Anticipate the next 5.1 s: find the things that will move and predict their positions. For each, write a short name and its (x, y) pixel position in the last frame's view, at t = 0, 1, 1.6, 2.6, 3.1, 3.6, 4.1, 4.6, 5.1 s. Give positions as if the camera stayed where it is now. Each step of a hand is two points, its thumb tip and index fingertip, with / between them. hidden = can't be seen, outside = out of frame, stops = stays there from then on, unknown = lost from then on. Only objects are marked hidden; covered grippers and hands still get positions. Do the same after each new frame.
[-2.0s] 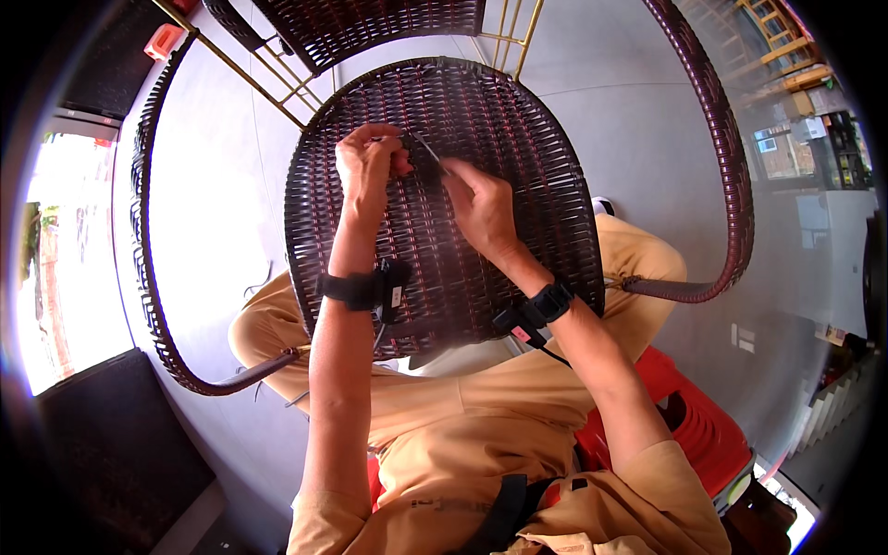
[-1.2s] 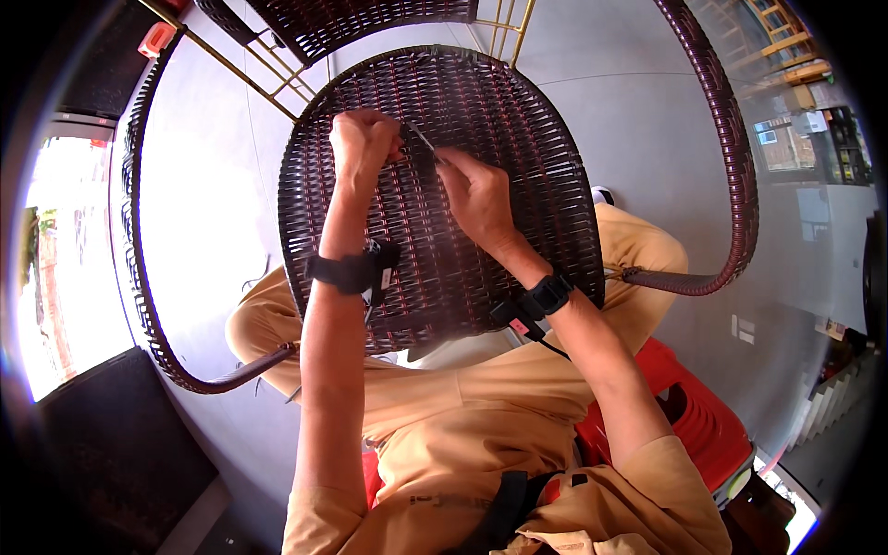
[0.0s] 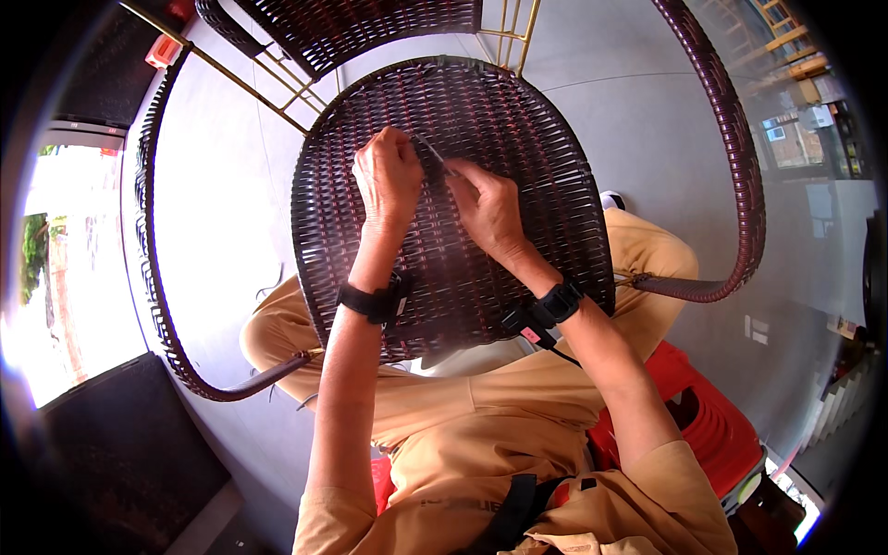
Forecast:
yellow and black screwdriver: (445, 166) (446, 168) (443, 169) (517, 178) (519, 171) (515, 169) hidden hidden hidden
dark brown plastic wicker strand: (413, 139) (413, 142) (397, 145) (382, 126) (388, 99) (390, 98) (419, 85) (411, 92) (404, 78)
left hand: (404, 144)/(405, 143) (410, 148)/(401, 146) (392, 148)/(389, 149) (366, 103)/(372, 103) (374, 52)/(378, 58) (376, 41)/(378, 48) (407, 75)/(405, 77) (439, 177)/(385, 121) unknown
right hand: (449, 178)/(449, 161) (451, 179)/(451, 163) (450, 179)/(448, 162) (527, 195)/(531, 159) (498, 207)/(513, 161) (503, 211)/(520, 166) (453, 148)/(448, 117) (412, 105)/(404, 117) (407, 87)/(403, 95)

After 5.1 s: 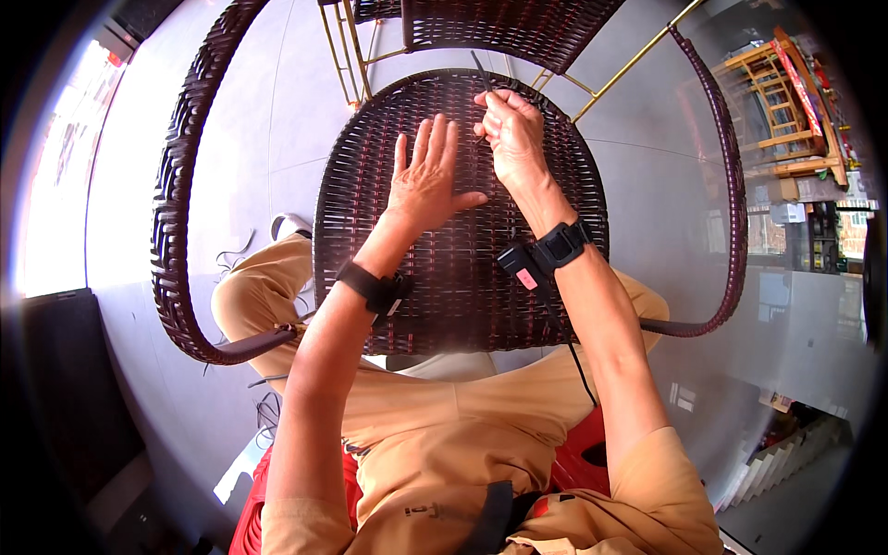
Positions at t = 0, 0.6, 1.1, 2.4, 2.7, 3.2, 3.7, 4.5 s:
yellow and black screwdriver: hidden hidden hidden (560, 213) (560, 213) (561, 211) (533, 190) (508, 170)
dark brown plastic wicker strand: (487, 86) (465, 74) (450, 77) (486, 167) (483, 165) (460, 147) (457, 164) (457, 167)
right hand: (486, 95)/(479, 100) (472, 82)/(462, 92) (454, 80)/(450, 91) (495, 175)/(478, 176) (479, 187)/(471, 176) (544, 205)/(558, 184) (536, 202)/(539, 180) (511, 181)/(511, 176)

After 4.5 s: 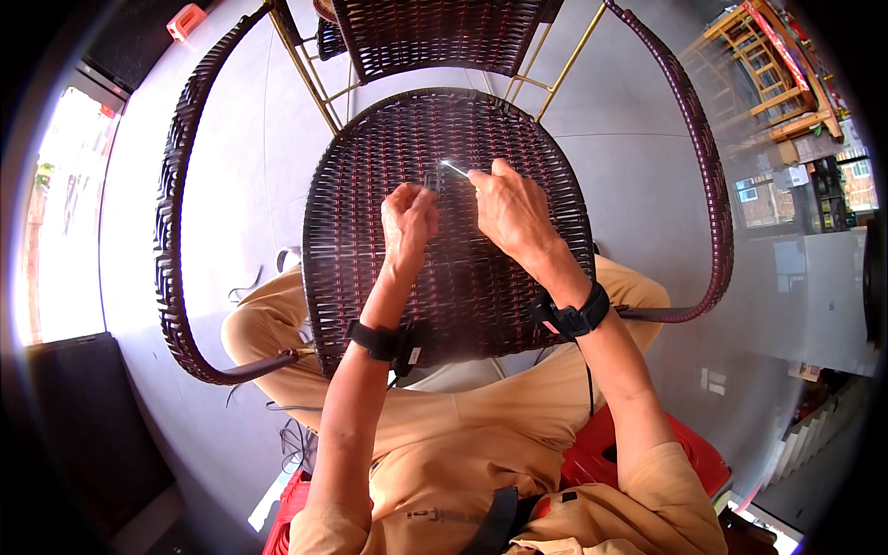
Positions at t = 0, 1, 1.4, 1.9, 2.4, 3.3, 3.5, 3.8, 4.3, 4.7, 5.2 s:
dark brown plastic wicker strand: (430, 185) (441, 165) (441, 166) (441, 166) (439, 163) (438, 164) (437, 165) (437, 164) (434, 164) (434, 161) (432, 168)
left hand: (428, 187)/(436, 196) (435, 162)/(440, 174) (432, 165)/(439, 173) (432, 161)/(439, 173) (427, 163)/(431, 173) (426, 160)/(431, 171) (430, 161)/(435, 172) (430, 161)/(433, 170) (424, 164)/(429, 173) (427, 163)/(429, 168) (426, 170)/(421, 173)
right hand: (481, 190)/(481, 185) (476, 205)/(473, 181) (474, 207)/(471, 182) stops

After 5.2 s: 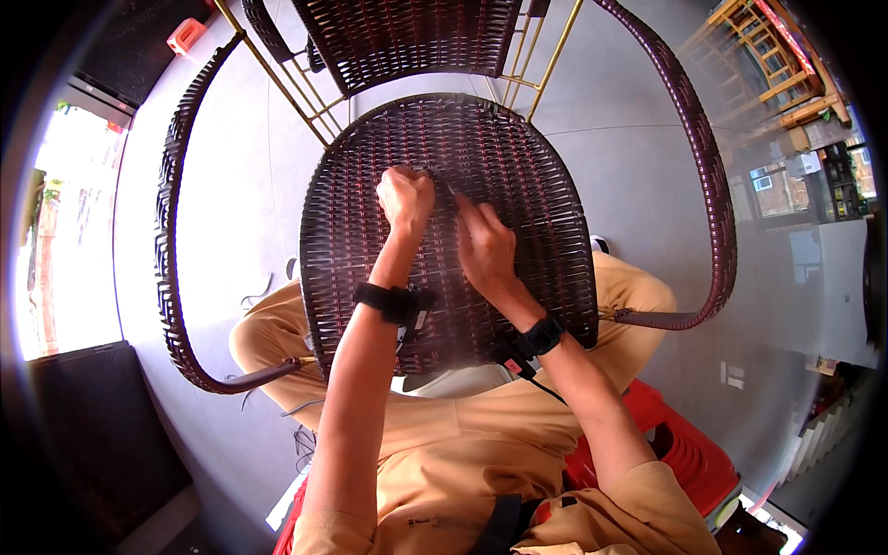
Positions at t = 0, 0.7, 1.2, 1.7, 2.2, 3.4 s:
left hand: (422, 176)/(418, 179) (423, 172)/(432, 175) (424, 140)/(431, 137) (423, 160)/(427, 155) (423, 163)/(424, 161) (421, 170)/(419, 160)

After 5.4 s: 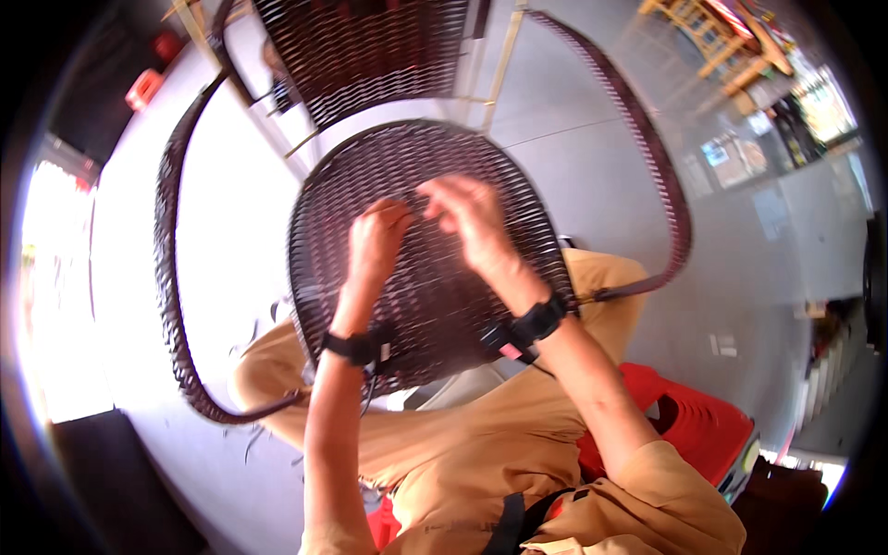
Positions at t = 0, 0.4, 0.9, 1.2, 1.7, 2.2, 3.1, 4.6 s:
left hand: (409, 219)/(410, 209) (396, 231)/(408, 217) (392, 233)/(410, 219) (397, 233)/(410, 218) (400, 233)/(410, 218) (401, 232)/(410, 218) (399, 235)/(408, 219) (400, 239)/(409, 222)
right hand: (428, 188)/(423, 193) (406, 196)/(410, 195) (408, 202)/(409, 200) (411, 192)/(413, 195) (413, 196)/(414, 199) (412, 198)/(415, 198) (412, 194)/(417, 200) (405, 200)/(411, 199)

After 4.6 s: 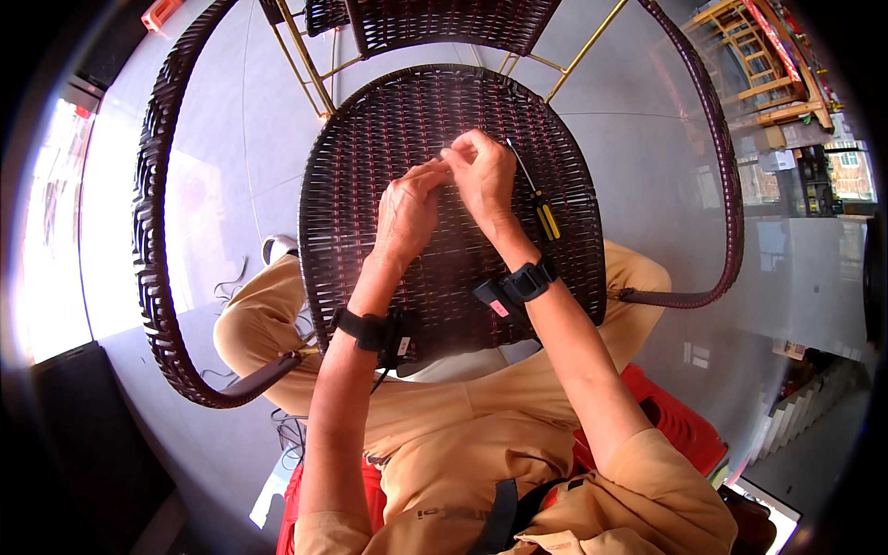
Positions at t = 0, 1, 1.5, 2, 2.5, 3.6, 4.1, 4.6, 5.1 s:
yellow and black screwdriver: (537, 193) (537, 193) (537, 193) (537, 193) (537, 193) (537, 193) (542, 179) (496, 156) (492, 160)
left hand: (433, 190)/(447, 173) (417, 166)/(437, 133) (413, 168)/(436, 135) (412, 174)/(438, 140) (416, 176)/(434, 136) (424, 167)/(437, 135) (418, 167)/(437, 136) (419, 164)/(435, 134) (424, 171)/(437, 137)
right hand: (448, 149)/(455, 149) (454, 150)/(455, 150) (450, 154)/(452, 154) (449, 152)/(452, 152) (455, 151)/(457, 147) (453, 151)/(457, 141) (534, 184)/(539, 164) (495, 161)/(497, 155) (493, 163)/(493, 167)

